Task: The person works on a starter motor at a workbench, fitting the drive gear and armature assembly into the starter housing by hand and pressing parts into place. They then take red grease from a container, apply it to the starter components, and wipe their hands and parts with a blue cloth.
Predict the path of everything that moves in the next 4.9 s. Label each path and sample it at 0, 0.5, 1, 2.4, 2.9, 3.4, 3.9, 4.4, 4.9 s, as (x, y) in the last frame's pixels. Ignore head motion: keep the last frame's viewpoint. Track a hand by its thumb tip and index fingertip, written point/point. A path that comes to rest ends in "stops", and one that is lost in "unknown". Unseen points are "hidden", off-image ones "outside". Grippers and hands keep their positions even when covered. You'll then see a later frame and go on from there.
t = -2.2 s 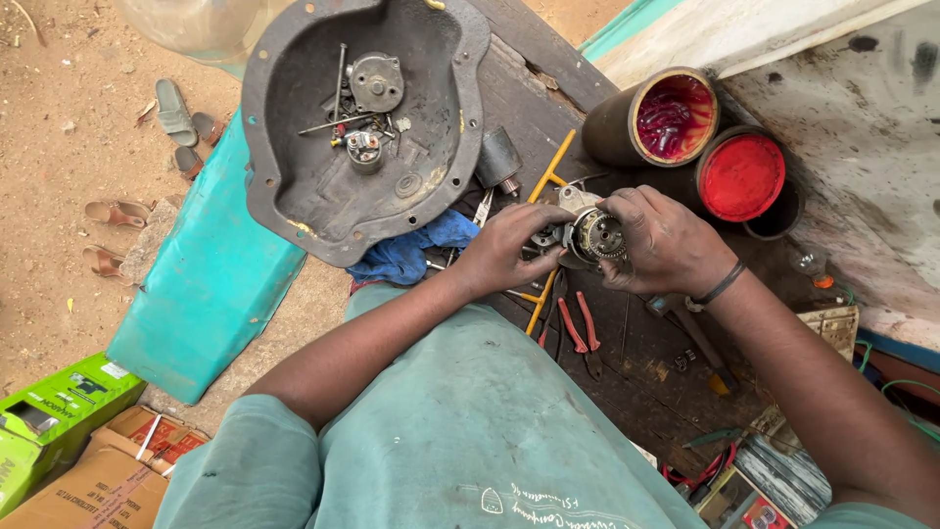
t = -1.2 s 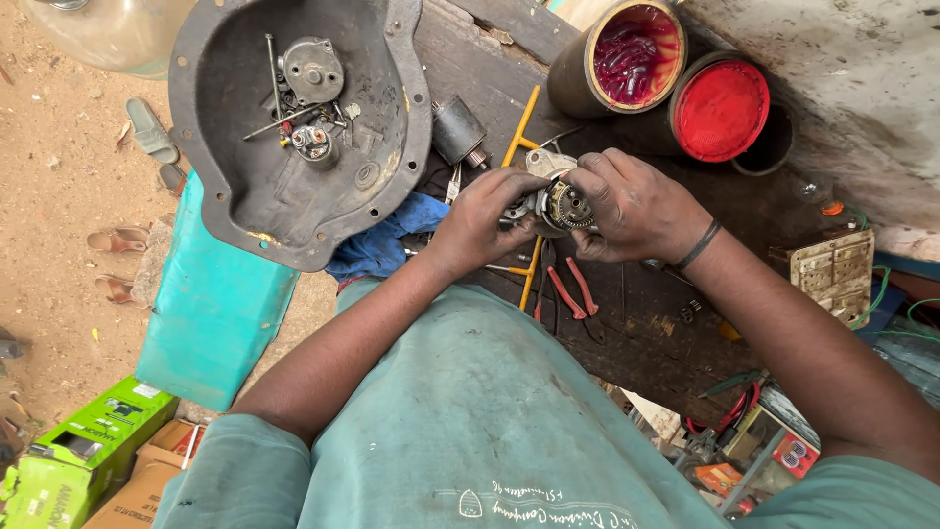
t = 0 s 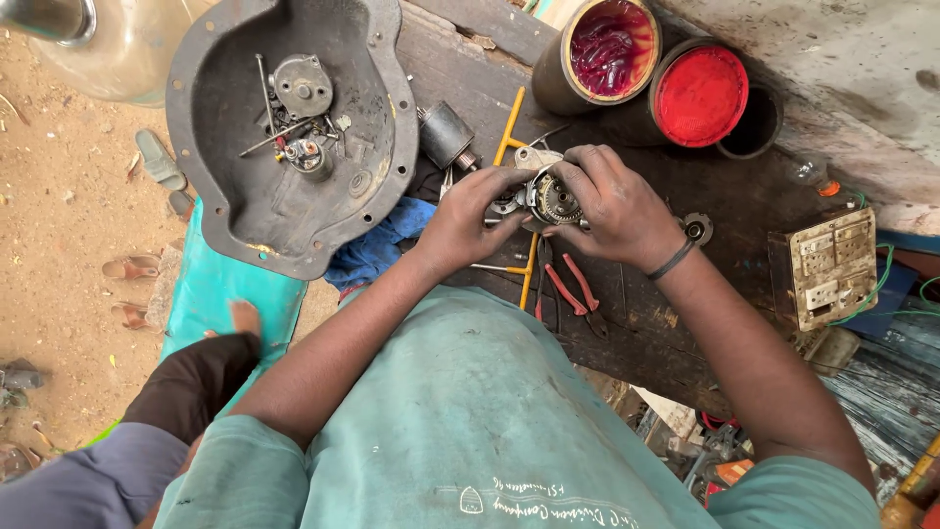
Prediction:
left hand: (526, 218)/(533, 171) (525, 214)/(527, 172) (521, 215)/(522, 180) (525, 214)/(531, 178) (535, 211)/(536, 177) (538, 196)/(528, 180) stops

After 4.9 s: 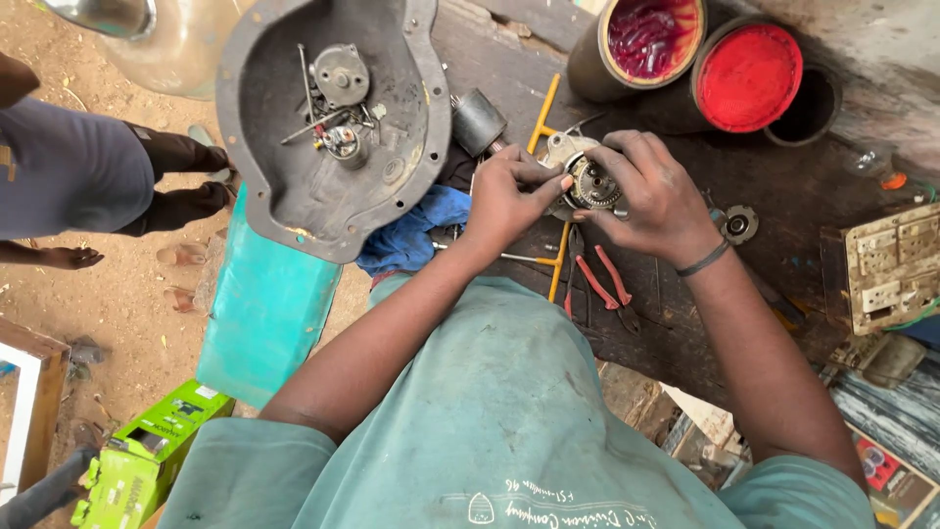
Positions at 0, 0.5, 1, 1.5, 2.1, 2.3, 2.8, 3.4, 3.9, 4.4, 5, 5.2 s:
round drive gear assembly: (593, 182) (594, 183) (589, 183) (586, 188) (578, 189) (575, 188) (583, 184) (587, 183) (591, 180) (581, 186) (573, 186) (595, 185)
left hand: (566, 183)/(557, 168) (562, 183)/(528, 123) (566, 186)/(571, 148) (541, 183)/(556, 146) (553, 188)/(558, 166) (550, 187)/(556, 166) (569, 183)/(554, 145) (573, 178)/(564, 148) (574, 180)/(569, 153) (536, 191)/(530, 144) (558, 189)/(542, 163) (569, 189)/(548, 166)
right hand: (584, 218)/(592, 146) (580, 215)/(595, 149) (572, 215)/(589, 151) (570, 220)/(586, 158) (564, 220)/(582, 158) (569, 221)/(581, 159) (589, 178)/(609, 134) (587, 178)/(596, 145) (589, 179)/(597, 147) (550, 218)/(576, 150) (557, 204)/(559, 159) (583, 191)/(597, 146)

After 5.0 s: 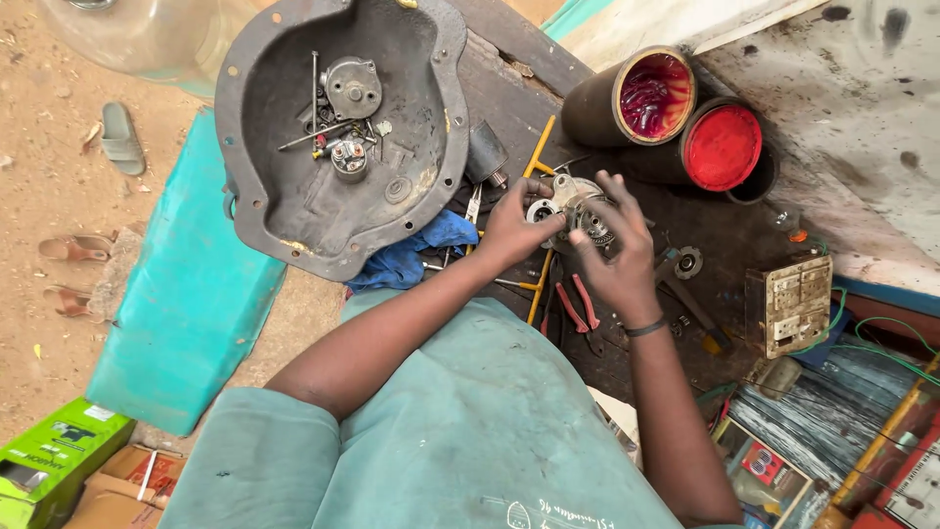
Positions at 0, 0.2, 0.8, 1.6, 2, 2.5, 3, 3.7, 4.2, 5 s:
round drive gear assembly: (593, 219) (602, 218) (601, 222) (610, 225) (610, 221) (614, 220) (611, 220) (602, 218) (603, 219) (592, 223)
left hand: (562, 218)/(546, 192) (569, 218)/(548, 195) (570, 241)/(573, 198) (571, 244)/(572, 209) (568, 229)/(559, 206) (570, 222)/(561, 210) (566, 224)/(560, 211) (569, 221)/(563, 208) (559, 223)/(560, 207) (584, 221)/(581, 181)
right hand: (576, 233)/(584, 193) (592, 222)/(605, 184) (590, 249)/(614, 194) (603, 256)/(623, 197) (603, 251)/(626, 195) (602, 247)/(630, 193) (598, 247)/(626, 194) (592, 246)/(617, 192) (602, 255)/(609, 192) (618, 214)/(611, 192)

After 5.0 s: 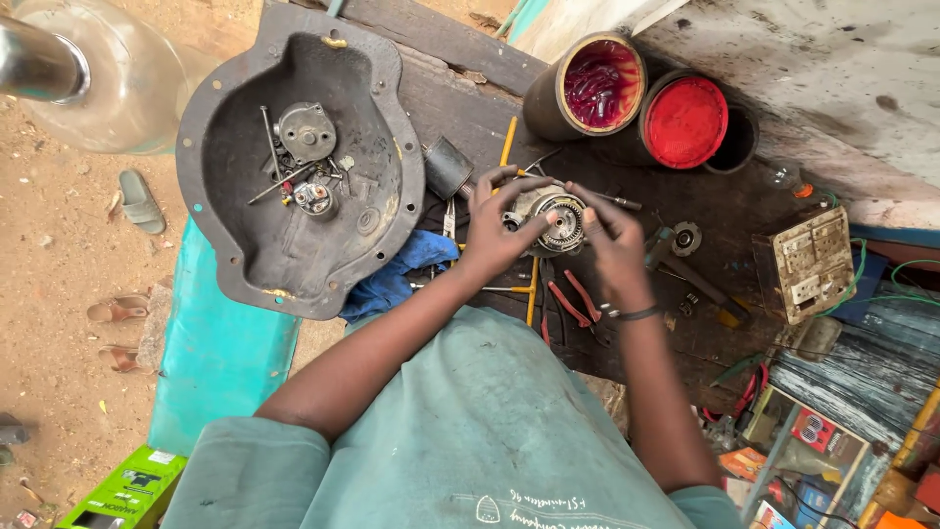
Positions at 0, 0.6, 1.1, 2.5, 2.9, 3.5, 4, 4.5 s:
left hand: (549, 221)/(539, 181) (547, 212)/(549, 189) (559, 205)/(559, 182) (544, 207)/(545, 182) (542, 206)/(546, 180) (519, 217)/(524, 199) (558, 206)/(558, 186) (558, 207)/(555, 185)
right hand: (581, 210)/(573, 187) (580, 205)/(568, 184) (595, 211)/(579, 188) (576, 222)/(579, 194) (573, 231)/(586, 200) (568, 237)/(589, 206) (575, 217)/(577, 205) (577, 214)/(584, 201)

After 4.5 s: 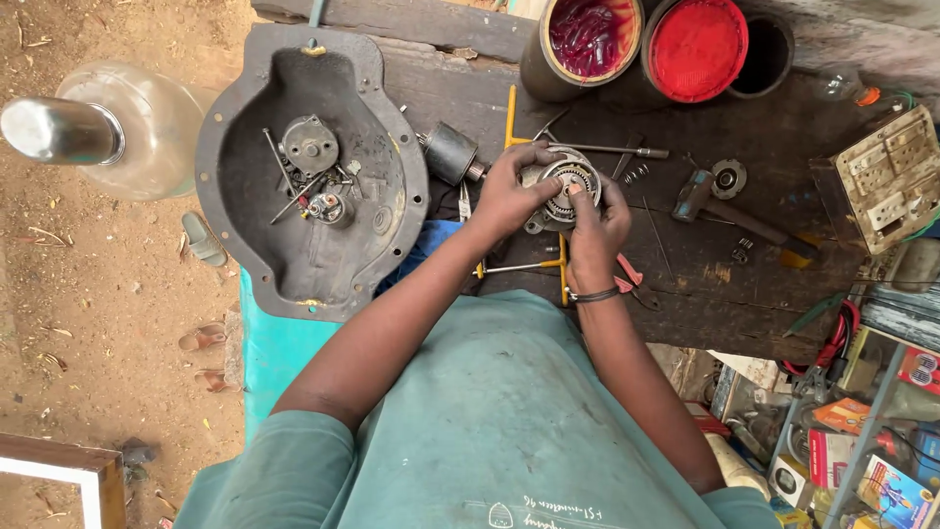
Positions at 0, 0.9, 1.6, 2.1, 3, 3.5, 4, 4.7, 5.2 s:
silver starter housing: (558, 193) (523, 215) (534, 203) (532, 213) (521, 217) (519, 219) (522, 220) (530, 209) (529, 209)
round drive gear assembly: (570, 190) (554, 197) (566, 187) (562, 188) (548, 197) stops
left hand: (557, 184)/(551, 162) (516, 232)/(503, 190) (539, 188)/(537, 163) (514, 196)/(522, 187) (511, 200)/(516, 191) (509, 211)/(514, 186) (515, 207)/(517, 187) (516, 199)/(515, 184) (512, 200)/(512, 185)
right hand: (575, 188)/(581, 172) (552, 197)/(567, 174) (541, 206)/(572, 167) (573, 193)/(570, 170) (544, 222)/(541, 207) (566, 215)/(564, 204) (567, 209)/(566, 192) stops

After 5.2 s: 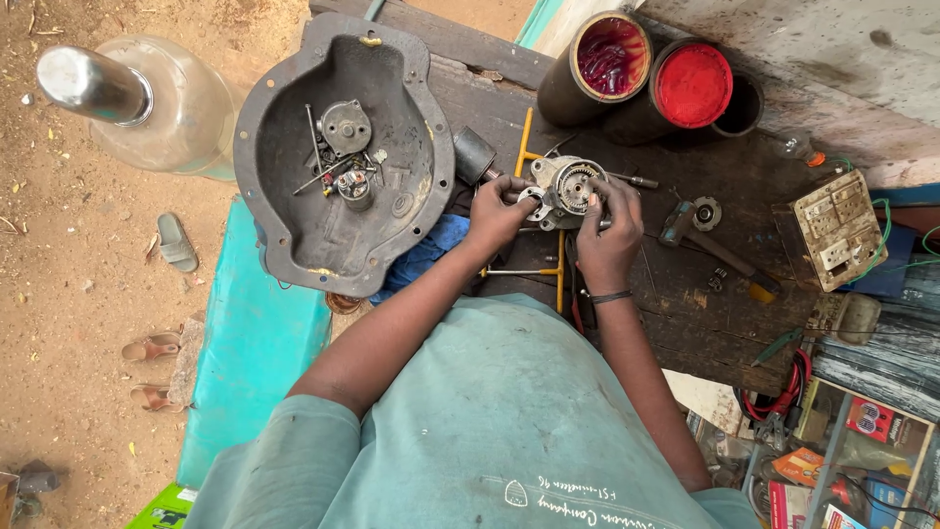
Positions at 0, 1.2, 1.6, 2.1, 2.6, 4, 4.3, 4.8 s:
small dark metal gears: (717, 279) (717, 279) (717, 279) (717, 279) (717, 279) (717, 279) (744, 268) (761, 271)
left hand: (532, 202)/(532, 190) (532, 202)/(532, 189) (534, 201)/(533, 187) (536, 200)/(535, 186) (491, 191)/(507, 205) (451, 253)/(449, 231) (455, 253)/(459, 239) (466, 253)/(464, 247)
right hand: (594, 200)/(595, 182) (594, 199)/(592, 180) (598, 193)/(596, 185) (604, 198)/(584, 183) (583, 234)/(585, 210) (688, 262)/(687, 264) (697, 259)/(717, 267) (696, 259)/(709, 264)

